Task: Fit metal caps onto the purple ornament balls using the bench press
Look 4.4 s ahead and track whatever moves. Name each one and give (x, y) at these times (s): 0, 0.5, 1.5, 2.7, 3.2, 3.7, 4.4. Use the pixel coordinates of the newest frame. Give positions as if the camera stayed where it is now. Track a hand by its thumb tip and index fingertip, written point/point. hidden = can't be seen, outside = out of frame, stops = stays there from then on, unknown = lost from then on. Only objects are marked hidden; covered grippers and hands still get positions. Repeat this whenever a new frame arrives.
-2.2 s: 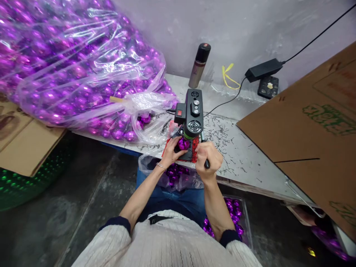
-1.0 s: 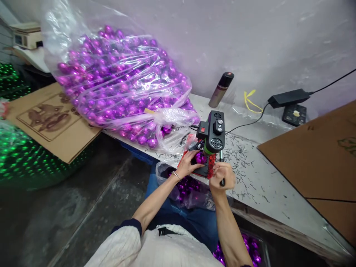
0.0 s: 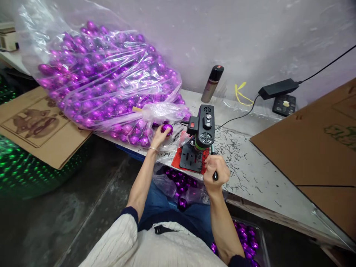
black press lever handle: (215, 171) (221, 167) (210, 172) (214, 170) (213, 170) (214, 170) (217, 169)
purple ornament ball: (167, 129) (190, 152) (194, 154) (186, 175) hidden hidden hidden
purple ornament ball: hidden hidden hidden hidden hidden (166, 149) (182, 151)
left hand: (170, 128)/(166, 126) (193, 157)/(188, 147) (197, 161)/(192, 148) (183, 166)/(182, 151) (173, 122)/(169, 124) (165, 145)/(164, 141) (186, 155)/(181, 143)
right hand: (211, 161)/(205, 169) (215, 154)/(207, 162) (207, 166)/(202, 171) (212, 160)/(204, 167) stops

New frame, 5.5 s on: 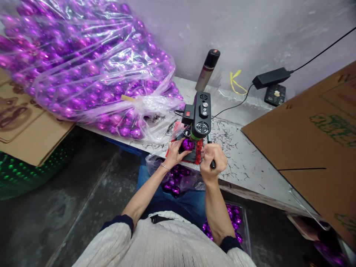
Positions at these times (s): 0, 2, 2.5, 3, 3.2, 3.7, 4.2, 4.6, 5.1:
black press lever handle: (212, 160) (210, 162) (209, 161) (209, 162) (209, 162) (212, 160) (218, 155) (216, 158) (205, 162)
purple ornament ball: hidden hidden (164, 127) (168, 136) (170, 139) (167, 136) (182, 143) (187, 144) (188, 145)
left hand: (191, 152)/(186, 138) (158, 122)/(157, 119) (169, 130)/(164, 121) unknown
right hand: (208, 150)/(201, 157) (207, 152)/(200, 161) (205, 153)/(199, 161) (205, 152)/(199, 160) (205, 153)/(199, 160) (208, 150)/(201, 158) (213, 142)/(206, 154) (211, 145)/(203, 154) (202, 156)/(196, 160)

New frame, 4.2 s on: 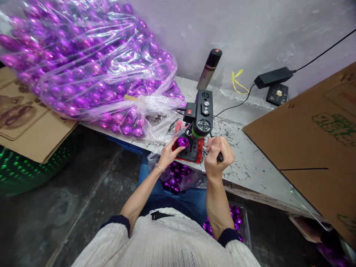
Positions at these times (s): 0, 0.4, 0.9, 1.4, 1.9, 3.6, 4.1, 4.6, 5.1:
black press lever handle: (219, 154) (217, 156) (206, 161) (206, 161) (201, 160) (209, 159) (210, 159) (216, 156) (216, 157)
purple ornament ball: hidden hidden hidden hidden hidden hidden (165, 133) (179, 135) (185, 141)
left hand: (184, 147)/(180, 137) (190, 150)/(187, 137) (191, 150)/(187, 137) (191, 150)/(188, 138) (192, 149)/(189, 137) (163, 109)/(160, 107) (162, 126)/(166, 127) (179, 132)/(176, 130) (189, 148)/(183, 138)
right hand: (214, 141)/(207, 152) (212, 144)/(204, 152) (203, 154)/(197, 158) (204, 158)/(197, 160) (201, 157)/(196, 160) (206, 150)/(199, 158) (206, 151)/(199, 157) (211, 145)/(203, 154) (210, 145)/(203, 153)

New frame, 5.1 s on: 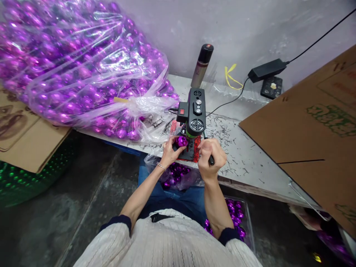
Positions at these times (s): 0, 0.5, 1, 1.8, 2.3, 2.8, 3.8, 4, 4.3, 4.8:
black press lever handle: (211, 156) (207, 160) (202, 161) (211, 155) (207, 159) stops
purple ornament ball: hidden hidden hidden hidden hidden hidden (172, 142) (174, 142) (180, 142) (185, 143)
left hand: (186, 147)/(180, 137) (189, 151)/(184, 137) (189, 151)/(184, 138) (187, 154)/(182, 139) (169, 143)/(173, 136) unknown
right hand: (205, 145)/(197, 153) (201, 150)/(196, 157) (198, 157)/(193, 159) (205, 146)/(198, 153) (203, 149)/(196, 157) stops

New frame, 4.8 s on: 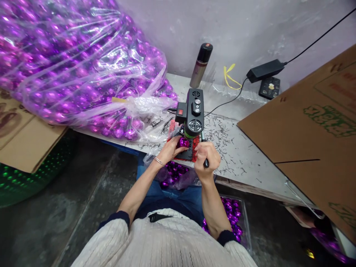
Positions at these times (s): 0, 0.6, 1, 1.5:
black press lever handle: (206, 159) (201, 161) (201, 160) (196, 162)
right hand: (201, 149)/(194, 156) (197, 155)/(192, 159) stops

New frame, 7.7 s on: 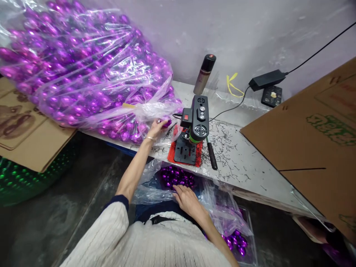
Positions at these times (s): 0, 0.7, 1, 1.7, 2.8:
black press lever handle: (212, 156) (212, 156) (212, 156) (212, 159) (201, 166)
purple ornament ball: (166, 123) (179, 143) (185, 147) (188, 148) (188, 148)
left hand: (168, 119)/(167, 119) (183, 147)/(177, 139) (188, 153)/(184, 141) (191, 154)/(188, 143) (190, 154)/(187, 142)
right hand: (175, 193)/(172, 187) (174, 196)/(171, 189) (177, 195)/(174, 187) (198, 163)/(199, 153) (200, 161)/(195, 166)

